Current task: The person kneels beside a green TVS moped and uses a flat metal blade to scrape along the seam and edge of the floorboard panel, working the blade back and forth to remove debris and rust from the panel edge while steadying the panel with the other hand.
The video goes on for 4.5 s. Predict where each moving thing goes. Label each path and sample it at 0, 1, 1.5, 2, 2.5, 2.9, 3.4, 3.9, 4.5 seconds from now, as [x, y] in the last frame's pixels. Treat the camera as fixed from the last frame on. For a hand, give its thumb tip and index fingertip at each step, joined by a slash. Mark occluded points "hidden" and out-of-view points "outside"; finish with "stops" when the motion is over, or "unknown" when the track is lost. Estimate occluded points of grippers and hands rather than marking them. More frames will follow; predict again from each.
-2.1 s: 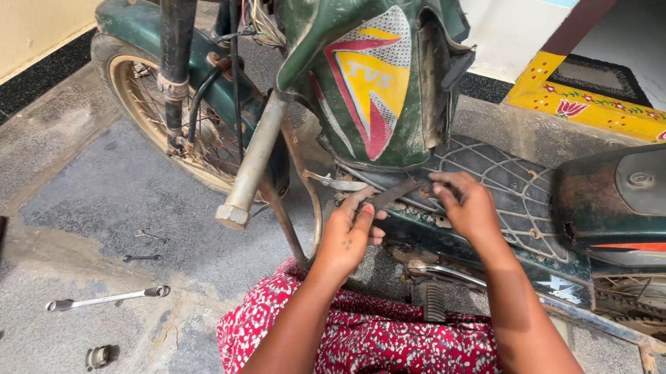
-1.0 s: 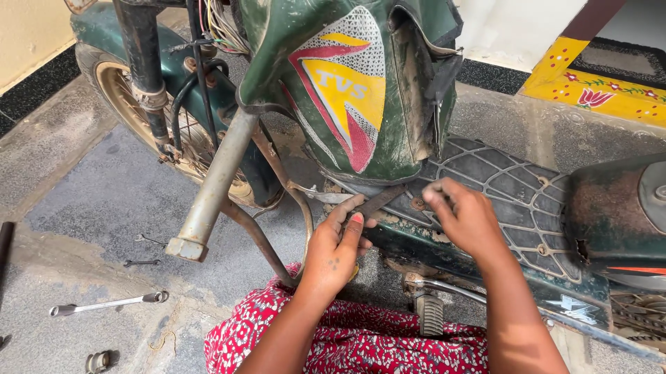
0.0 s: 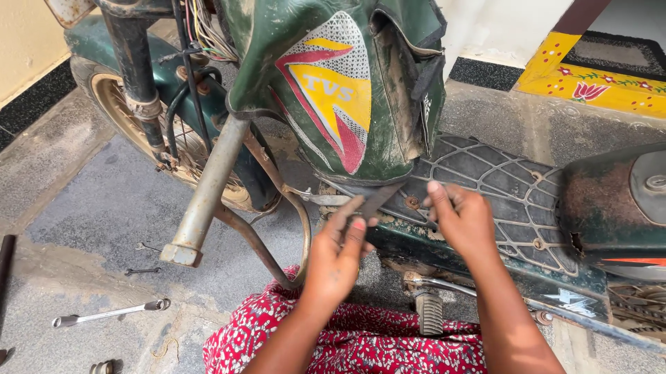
flat dark metal blade tool: [377, 202] [432, 213] [427, 217] [391, 210] [370, 191] [443, 171] [447, 181] [439, 182] [454, 220]
left hand: [362, 221]/[362, 196] [393, 228]/[390, 214] [420, 265]/[405, 273] [360, 234]/[375, 241] [352, 193]/[357, 204] [391, 214]/[389, 188] [419, 244]/[410, 198] [407, 251]/[402, 196] [399, 257]/[394, 196]
right hand: [430, 185]/[428, 205] [430, 222]/[438, 207] [433, 225]/[436, 214] [408, 217]/[408, 212] [375, 201]/[377, 185] [439, 181]/[445, 170] [468, 172]/[479, 147] [455, 172]/[464, 147] [486, 222]/[486, 228]

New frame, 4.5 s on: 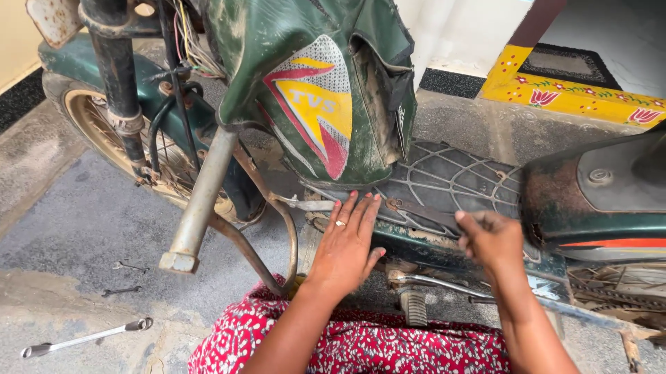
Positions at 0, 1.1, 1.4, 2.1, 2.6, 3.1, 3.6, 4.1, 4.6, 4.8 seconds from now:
flat dark metal blade tool: [430, 215] [433, 212] [434, 211] [435, 212] [432, 212] [426, 219] [397, 229] [364, 206] [355, 199] [355, 196]
left hand: [382, 251]/[374, 195] [377, 248]/[369, 198] [377, 249]/[369, 199] [378, 251]/[371, 202] [379, 250]/[373, 202] [379, 252]/[375, 206] [377, 235]/[372, 197] [353, 219]/[341, 207] [327, 199]/[317, 178] [327, 197]/[306, 178]
right hand: [458, 215]/[459, 221] [458, 212]/[454, 215] [461, 213]/[456, 215] [462, 212]/[456, 214] [461, 213]/[455, 214] [451, 225]/[442, 226] [409, 242]/[399, 235] [359, 215]/[363, 215] [381, 198]/[380, 194] [377, 194]/[375, 185]

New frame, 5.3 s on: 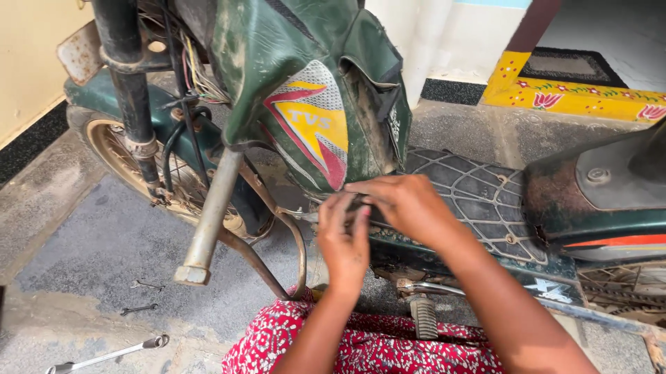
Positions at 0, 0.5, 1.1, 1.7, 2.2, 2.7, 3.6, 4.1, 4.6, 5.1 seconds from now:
flat dark metal blade tool: [360, 203] [436, 189] [417, 191] [419, 196] [425, 231] [370, 223] [436, 210] [435, 208] [394, 237] [384, 230]
left hand: [359, 206]/[353, 191] [380, 225]/[382, 213] [384, 219]/[383, 210] [384, 221]/[385, 210] [377, 224]/[379, 214] [321, 212]/[321, 203] [387, 236]/[387, 222] [385, 232]/[385, 217] [365, 224]/[365, 209] [327, 223]/[327, 212]
right hand: [373, 202]/[351, 184] [461, 167]/[467, 151] [436, 170]/[438, 157] [442, 169]/[443, 171] [466, 247]/[462, 240] [342, 232]/[344, 227] [466, 211]/[451, 207] [460, 203]/[450, 199] [388, 257]/[396, 240] [389, 250]/[388, 231]

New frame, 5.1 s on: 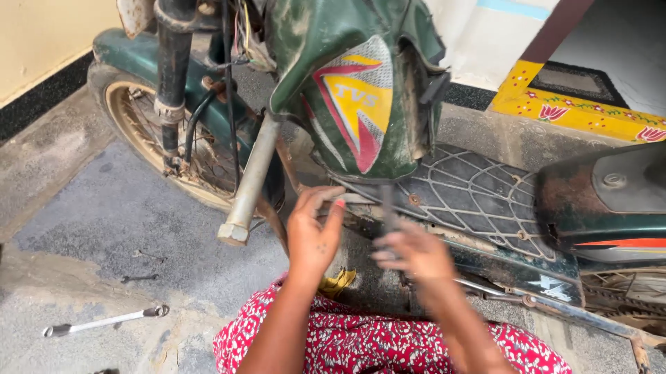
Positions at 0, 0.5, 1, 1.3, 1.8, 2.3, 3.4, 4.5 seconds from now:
flat dark metal blade tool: [388, 216] [454, 203] [439, 205] [439, 202] [428, 213] [427, 221] [432, 203] [434, 198]
left hand: [339, 200]/[340, 190] [383, 206]/[383, 195] [383, 207]/[384, 195] [384, 207]/[386, 194] [383, 205]/[385, 194] [380, 206]/[382, 195] [380, 206]/[382, 196] [376, 205]/[377, 196]
right hand: [392, 234]/[390, 218] [463, 217]/[466, 203] [449, 217]/[443, 201] [454, 213]/[446, 194] [436, 231]/[436, 212] [432, 240]/[443, 232] [447, 214]/[436, 196] [454, 208]/[438, 194]

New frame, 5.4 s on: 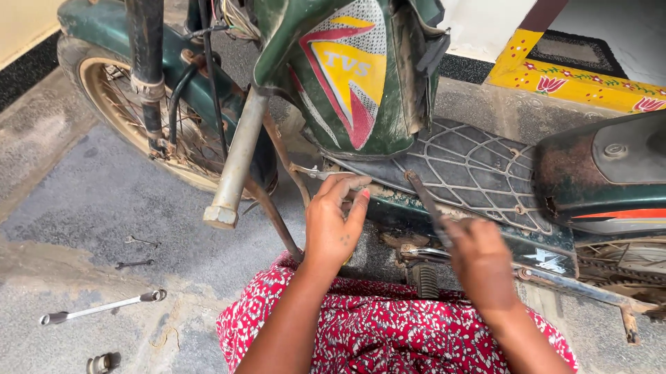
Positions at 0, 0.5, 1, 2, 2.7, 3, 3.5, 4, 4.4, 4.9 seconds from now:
flat dark metal blade tool: [429, 206] [380, 178] [478, 169] [453, 194] [436, 184] [436, 177] [431, 173] [433, 176] [440, 193] [400, 190]
left hand: [364, 192]/[366, 179] [339, 181]/[341, 170] [358, 185]/[359, 174] [388, 195]/[389, 186] [389, 195]/[389, 186] [389, 196]/[391, 187] [388, 196]/[390, 186] [384, 193]/[387, 183] [383, 194]/[384, 182] [363, 194]/[364, 181]
right hand: [456, 241]/[451, 217] [359, 188]/[357, 179] [491, 176]/[496, 164] [470, 211]/[469, 192] [459, 194]/[457, 176] [455, 184]/[449, 166] [453, 178]/[440, 161] [460, 184]/[447, 163] [471, 228]/[471, 197] [376, 227]/[375, 205]

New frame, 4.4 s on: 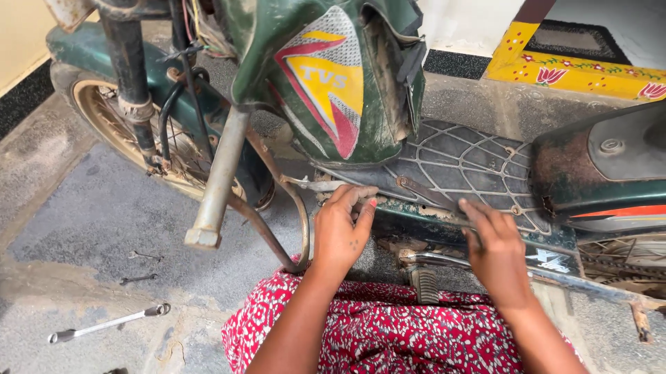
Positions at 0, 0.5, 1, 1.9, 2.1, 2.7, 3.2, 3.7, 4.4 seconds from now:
flat dark metal blade tool: [432, 197] [390, 197] [461, 164] [435, 176] [428, 175] [427, 193] [428, 198] [391, 199] [381, 179]
left hand: [373, 202]/[373, 190] [352, 204]/[352, 190] [343, 203]/[343, 191] [370, 203]/[370, 192] [371, 204]/[371, 194] [371, 202]/[373, 190] [356, 206]/[357, 193] [350, 205]/[352, 193] [338, 194]/[336, 180]
right hand: [465, 231]/[462, 200] [369, 235]/[366, 212] [514, 155]/[510, 153] [460, 164]/[468, 156] [438, 178]/[441, 161] [438, 203]/[443, 189] [458, 239]/[456, 219] [371, 236]/[378, 211] [340, 187]/[345, 173]

